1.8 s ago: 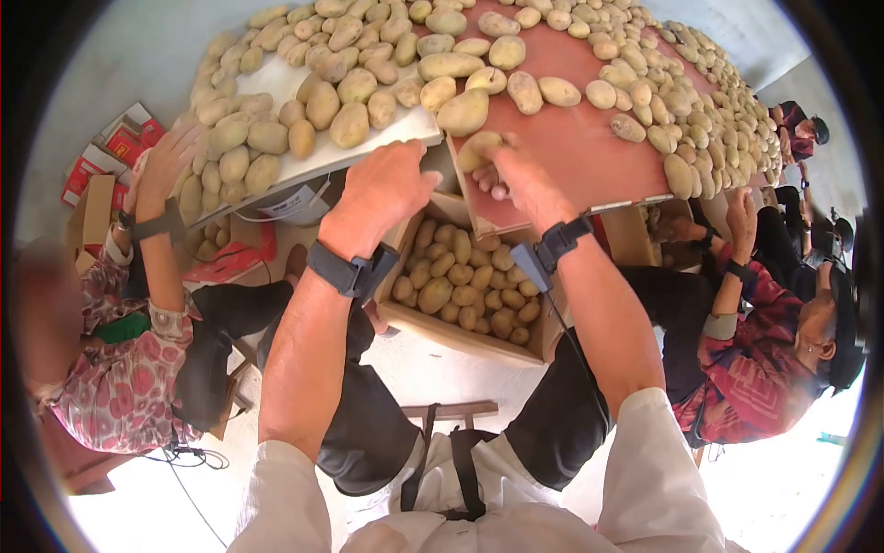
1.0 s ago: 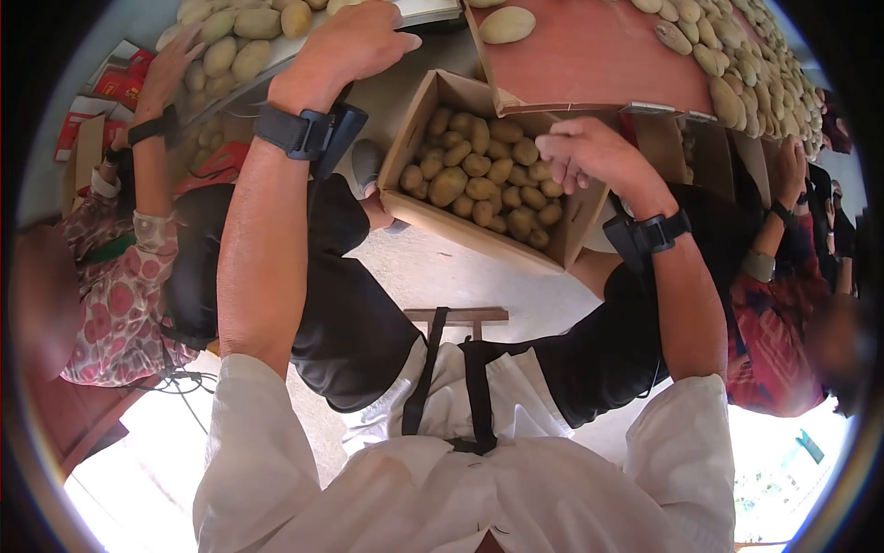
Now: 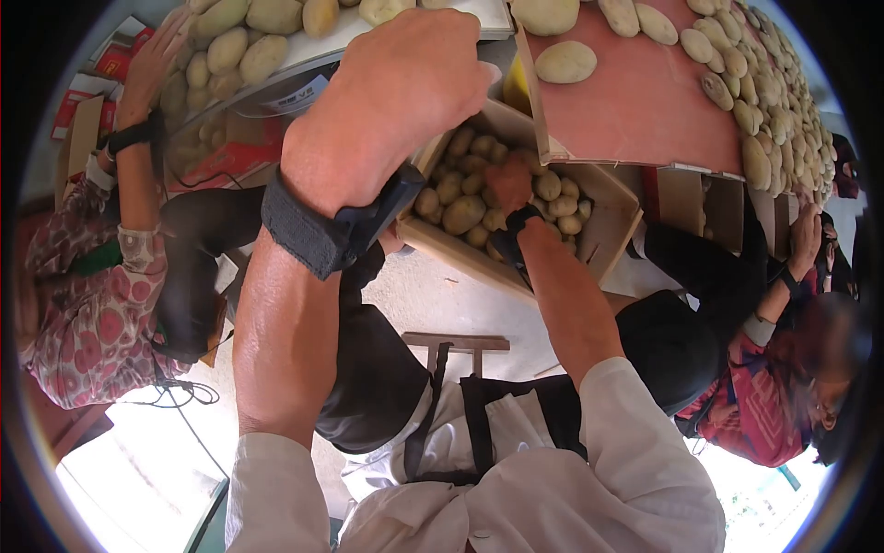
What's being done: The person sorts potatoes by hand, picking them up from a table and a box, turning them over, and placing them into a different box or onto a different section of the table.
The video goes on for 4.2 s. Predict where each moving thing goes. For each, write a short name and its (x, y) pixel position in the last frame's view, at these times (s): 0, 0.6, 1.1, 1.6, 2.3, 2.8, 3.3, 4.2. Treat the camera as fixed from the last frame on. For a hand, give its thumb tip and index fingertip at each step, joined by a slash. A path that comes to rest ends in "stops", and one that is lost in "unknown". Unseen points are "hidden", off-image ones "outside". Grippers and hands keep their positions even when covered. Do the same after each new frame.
oblong yellow potato: hidden hidden hidden hidden (665, 220) (717, 133) (702, 126) (744, 148)
small oval potato: hidden hidden hidden hidden (663, 272) (702, 169) (680, 156) (722, 192)
small tan potato: hidden hidden hidden hidden (604, 247) (659, 182) (643, 179) (676, 210)
left hand: (489, 75)/(462, 46) (514, 102)/(505, 60) (528, 119)/(521, 77) (540, 120)/(526, 75) (612, 194)/(594, 137) (673, 145)/(660, 148) (672, 139)/(660, 152) (707, 142)/(697, 172)
right hand: (481, 167)/(506, 152) (470, 177)/(495, 157) (469, 193)/(482, 159) (458, 244)/(467, 196) (665, 234)/(636, 200) (719, 132)/(675, 121) (689, 115)/(681, 113) (748, 147)/(741, 140)

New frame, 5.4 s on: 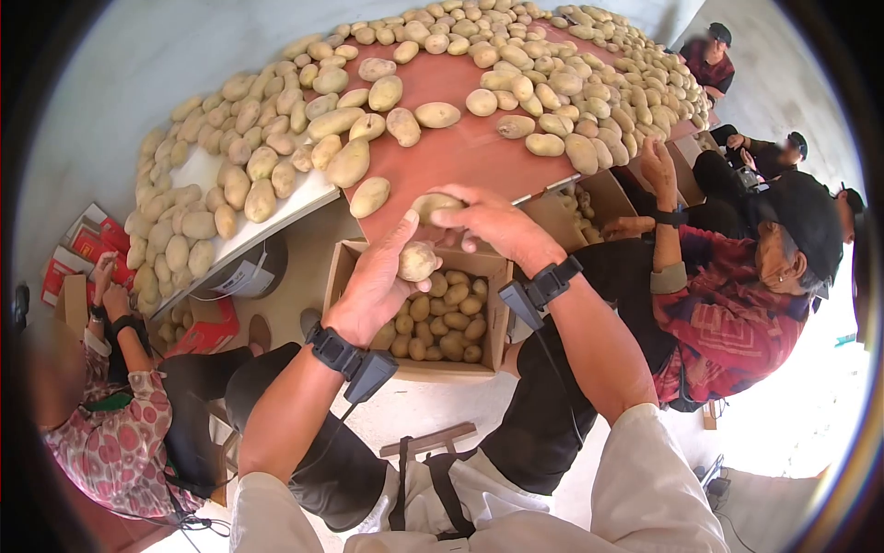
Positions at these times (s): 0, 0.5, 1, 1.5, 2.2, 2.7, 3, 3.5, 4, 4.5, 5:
open cardboard box of potatoes: (420, 315) (420, 315) (420, 315) (420, 315) (420, 315) (420, 315) (420, 315) (417, 316) (419, 315) (416, 305) (417, 298)
small oval potato: (437, 209) (385, 150) stops
small tan potato: (417, 261) (411, 255) (404, 235) (449, 203) (401, 160) (408, 165) stops
left hand: (408, 213)/(430, 223) (399, 222)/(413, 231) (389, 220)/(406, 220) (403, 222)/(421, 233) (387, 225)/(400, 230) (376, 222)/(391, 224) (375, 226)/(384, 222) (432, 378)/(413, 350) (425, 372)/(396, 356) (425, 374)/(399, 357) (424, 375)/(401, 361)
right hand: (433, 222)/(423, 207) (416, 174)/(426, 156) (411, 236)/(400, 226) (451, 202)/(447, 201) (406, 145)/(409, 132) (435, 135)/(426, 131) (466, 95)/(459, 91) (527, 159)/(514, 146) (546, 210)/(535, 204) (485, 356)/(488, 345) (494, 341)/(495, 327)

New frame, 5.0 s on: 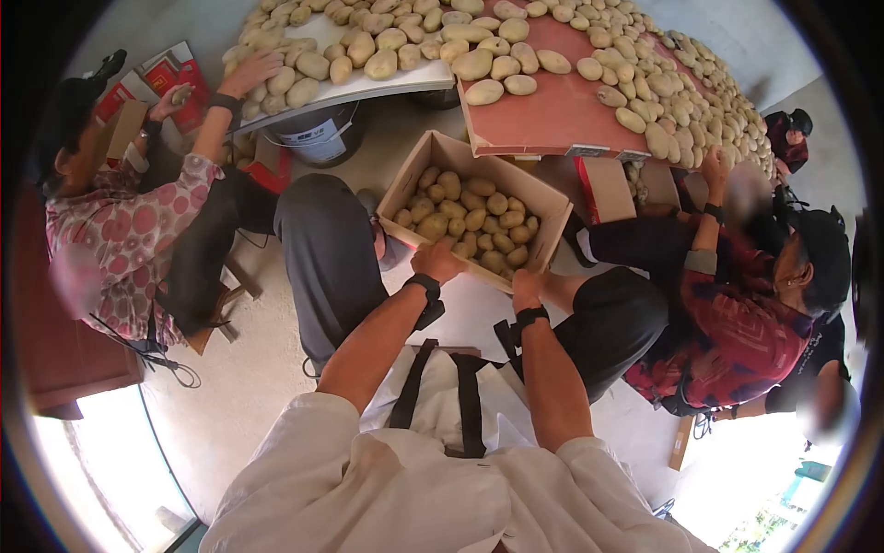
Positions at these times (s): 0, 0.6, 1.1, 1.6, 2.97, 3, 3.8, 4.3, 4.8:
left hand: (467, 267)/(448, 250) (466, 271)/(442, 250) (469, 271)/(446, 256) (466, 269)/(447, 253) (473, 271)/(447, 260) (473, 271)/(447, 260) (468, 269)/(448, 262) (453, 149)/(435, 143) (468, 135)/(452, 129)
right hand: (522, 285)/(528, 274) (512, 270)/(524, 275) (505, 272)/(521, 274) (508, 268)/(536, 275) (510, 271)/(537, 272) (511, 270)/(538, 272) (516, 273)/(544, 269) (492, 223)/(493, 210) (449, 228)/(447, 217)

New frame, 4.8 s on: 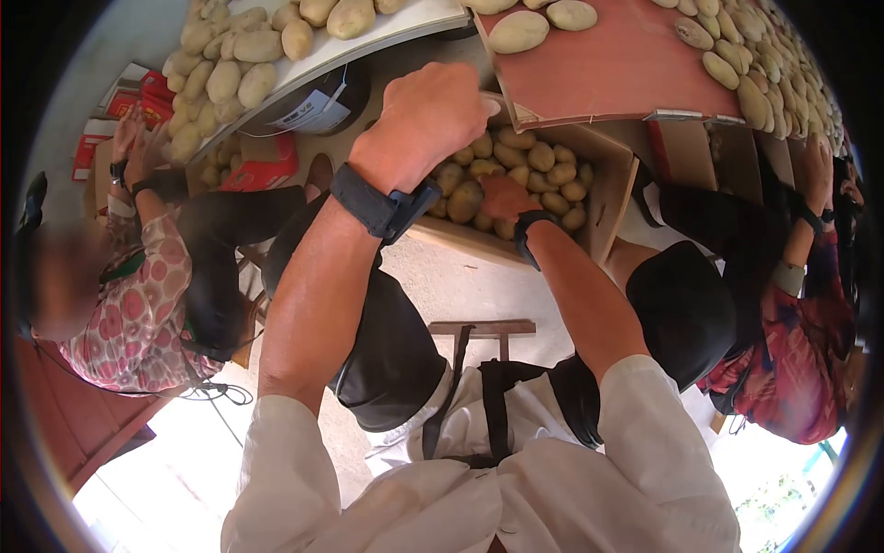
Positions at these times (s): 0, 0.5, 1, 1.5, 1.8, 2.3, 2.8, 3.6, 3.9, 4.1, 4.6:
large oblong potato: hidden hidden hidden (478, 219) (573, 162) (693, 63) (700, 65) (706, 70) stops
left hand: (487, 106)/(462, 95) (487, 112)/(462, 94) (491, 110)/(470, 92) (493, 98)/(472, 85) (503, 101)/(483, 87) (506, 104)/(487, 88) (508, 101)/(488, 86) (481, 79)/(458, 59) (462, 81)/(436, 57) (448, 86)/(426, 61) (451, 90)/(430, 71)
right hand: (485, 199)/(481, 182) (469, 202)/(466, 187) (471, 210)/(470, 197) (495, 234)/(500, 214) (586, 180)/(572, 139) (693, 77)/(706, 54) (696, 83)/(716, 59) (568, 204)/(568, 200) (507, 193)/(494, 183) (457, 187)/(446, 175) (440, 173)/(438, 171)

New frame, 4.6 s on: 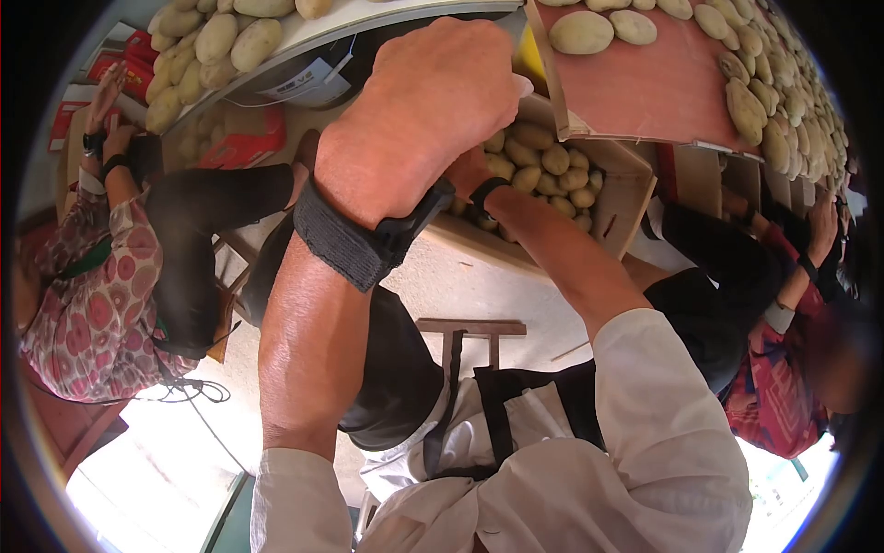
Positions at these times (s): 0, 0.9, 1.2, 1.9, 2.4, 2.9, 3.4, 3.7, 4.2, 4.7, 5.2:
small yellow potato: hidden hidden hidden hidden hidden hidden (504, 181) (499, 201) (660, 84) (650, 61) (642, 55)
plump tan potato: hidden hidden hidden hidden hidden hidden (513, 227) (502, 267) (639, 147) (657, 129) (657, 100)
rounded tan potato: hidden hidden hidden hidden hidden hidden (485, 210) (465, 234) (627, 99) (626, 81) (620, 90)
left hand: (514, 88)/(484, 58) (539, 89)/(505, 72) (536, 95)/(507, 72) (553, 113)/(521, 88) (552, 120)/(523, 90) (553, 124)/(528, 98) (550, 127)/(525, 104) (553, 125)/(523, 87) (651, 130)/(623, 75) (631, 115)/(614, 60) (609, 107)/(594, 70)
right hand: (446, 164)/(443, 162) (501, 210)/(504, 193) (499, 211)/(499, 187) (499, 203)/(498, 197) (503, 219)/(497, 188) (505, 234)/(496, 191) (489, 210)/(498, 175) (468, 241)/(477, 202) (641, 92)/(646, 67) (659, 81)/(671, 49) (669, 69)/(678, 54)

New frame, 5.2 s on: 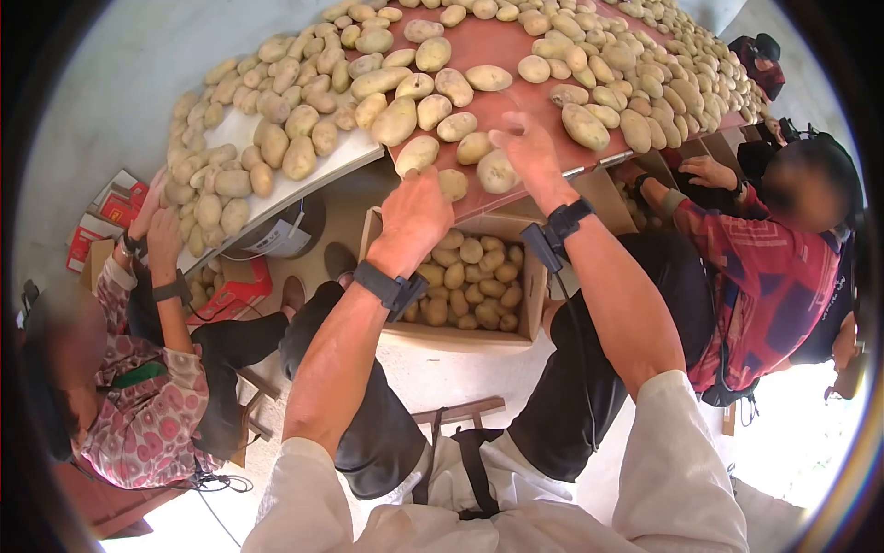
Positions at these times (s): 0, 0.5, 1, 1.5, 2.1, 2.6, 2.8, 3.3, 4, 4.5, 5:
plump tan potato: (497, 170) (489, 163) (495, 159) (558, 129) (519, 119) (524, 127) (559, 124) (552, 137) (561, 134) (567, 145) (567, 145)
rounded tan potato: (450, 184) (448, 180) (450, 176) (448, 176) (449, 173) (448, 172) (447, 173) (449, 172) (448, 166) (444, 175) (444, 175)
left hand: (445, 200)/(430, 180) (443, 192)/(428, 173) (450, 194)/(435, 173) (448, 190)/(432, 172) (446, 191)/(433, 164) (448, 190)/(433, 163) (446, 186)/(432, 159) (447, 191)/(432, 171) (447, 183)/(430, 154) (427, 176)/(407, 159) (407, 192)/(389, 174)
right hand: (491, 143)/(502, 124) (498, 150)/(512, 133) (496, 184)/(503, 146) (555, 157)/(583, 140) (518, 129)/(534, 125) (523, 136)/(537, 124) (560, 139)/(573, 118) (561, 156)/(570, 133) (567, 150)/(580, 127) (510, 284)/(506, 274) (515, 312)/(514, 302)

